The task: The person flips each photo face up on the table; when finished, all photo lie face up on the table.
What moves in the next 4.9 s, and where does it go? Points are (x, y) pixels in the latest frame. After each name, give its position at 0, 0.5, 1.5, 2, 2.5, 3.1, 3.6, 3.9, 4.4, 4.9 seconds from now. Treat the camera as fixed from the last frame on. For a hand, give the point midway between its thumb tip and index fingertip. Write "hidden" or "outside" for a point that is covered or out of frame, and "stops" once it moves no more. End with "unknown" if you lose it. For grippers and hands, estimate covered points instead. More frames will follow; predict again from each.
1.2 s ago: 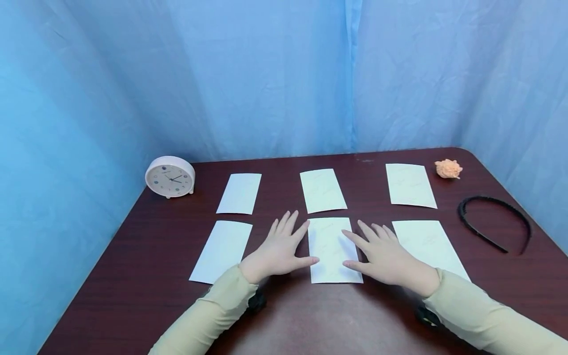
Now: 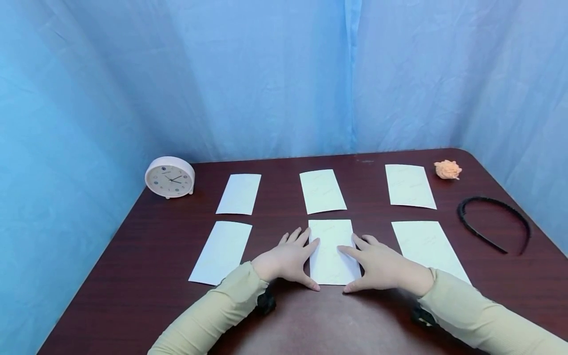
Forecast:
sunset road photo: (334, 251) (334, 251) (331, 236) (331, 226) (332, 208) (335, 183) (331, 185) (328, 186) (329, 195) (323, 210)
left hand: (324, 260) (325, 263) (315, 252) (312, 224) (310, 209) (307, 204) (305, 200) (304, 205) (303, 210) (296, 210)
right hand: (344, 266) (348, 269) (349, 237) (355, 223) (356, 207) (358, 195) (351, 196) (352, 199) (373, 181) (359, 194)

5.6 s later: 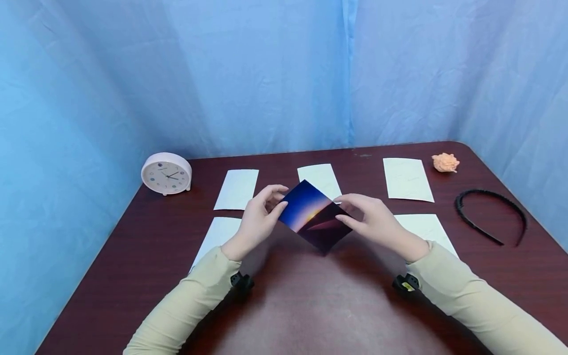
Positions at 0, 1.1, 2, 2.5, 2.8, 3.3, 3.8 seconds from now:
sunset road photo: (315, 217) (313, 213) (312, 203) (315, 208) (318, 216) (324, 230) (324, 240)
left hand: (292, 197) (287, 187) (293, 198) (296, 204) (300, 211) (307, 224) (310, 232)
right hand: (340, 210) (341, 216) (339, 210) (341, 208) (347, 206) (348, 219) (346, 229)

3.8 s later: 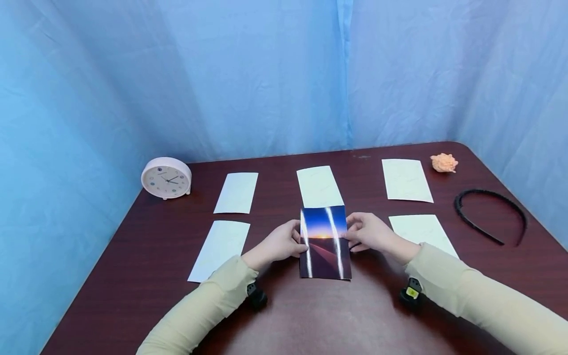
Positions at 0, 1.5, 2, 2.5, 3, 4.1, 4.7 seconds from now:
left hand: (310, 234) (310, 237) (308, 237) (301, 226) (297, 207) (299, 187) (307, 192)
right hand: (345, 231) (348, 238) (348, 238) (351, 235) (353, 217) (341, 191) (333, 192)

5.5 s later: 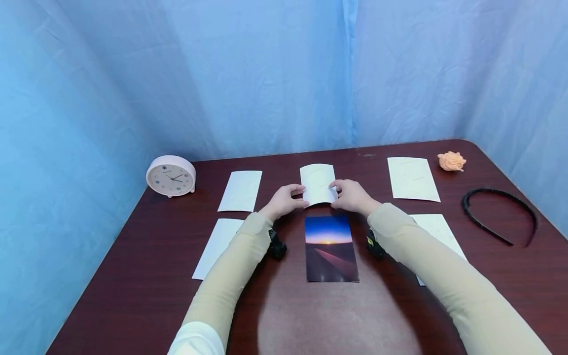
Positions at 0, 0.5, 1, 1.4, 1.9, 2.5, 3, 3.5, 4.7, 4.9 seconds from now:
group portrait photo: (319, 184) (320, 183) (321, 184) (317, 182) (318, 180) (320, 181) (318, 179) (319, 169) (319, 168) (319, 173)
left hand: (312, 195) (316, 196) (312, 193) (309, 187) (304, 179) (304, 176) (294, 176) (293, 181) (295, 185) (294, 186)
right hand: (334, 196) (338, 197) (336, 191) (339, 185) (340, 182) (342, 175) (341, 176) (342, 170) (351, 171) (357, 171)

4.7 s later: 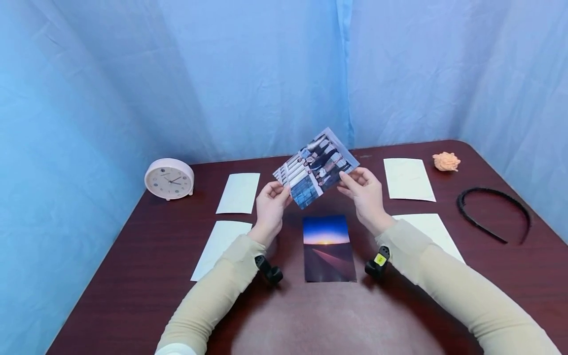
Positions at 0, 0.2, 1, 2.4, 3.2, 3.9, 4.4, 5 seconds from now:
group portrait photo: (315, 169) (316, 173) (311, 196) (296, 218) (302, 192) (309, 181) (309, 179) (314, 180)
left hand: (292, 186) (292, 187) (285, 193) (277, 188) (277, 183) (296, 191) stops
right hand: (347, 171) (353, 171) (350, 176) (328, 217) (333, 201) (337, 196) (337, 193) (341, 188)

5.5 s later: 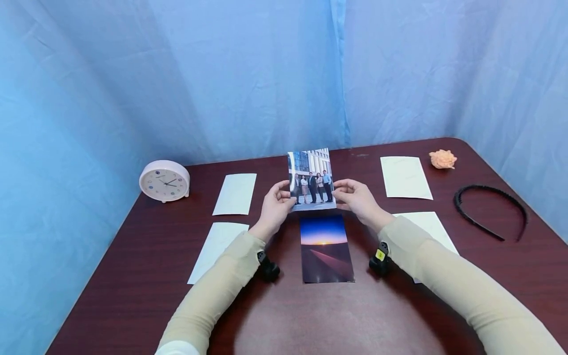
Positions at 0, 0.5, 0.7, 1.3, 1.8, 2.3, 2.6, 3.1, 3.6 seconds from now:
group portrait photo: (311, 180) (315, 182) (316, 185) (318, 188) stops
left hand: (298, 189) (302, 191) (303, 193) (305, 196) (306, 196) (305, 198) (305, 199) (305, 199) (306, 189)
right hand: (337, 188) (338, 190) (340, 191) (341, 194) (341, 197) (343, 198) (343, 196) (345, 193) (358, 186)

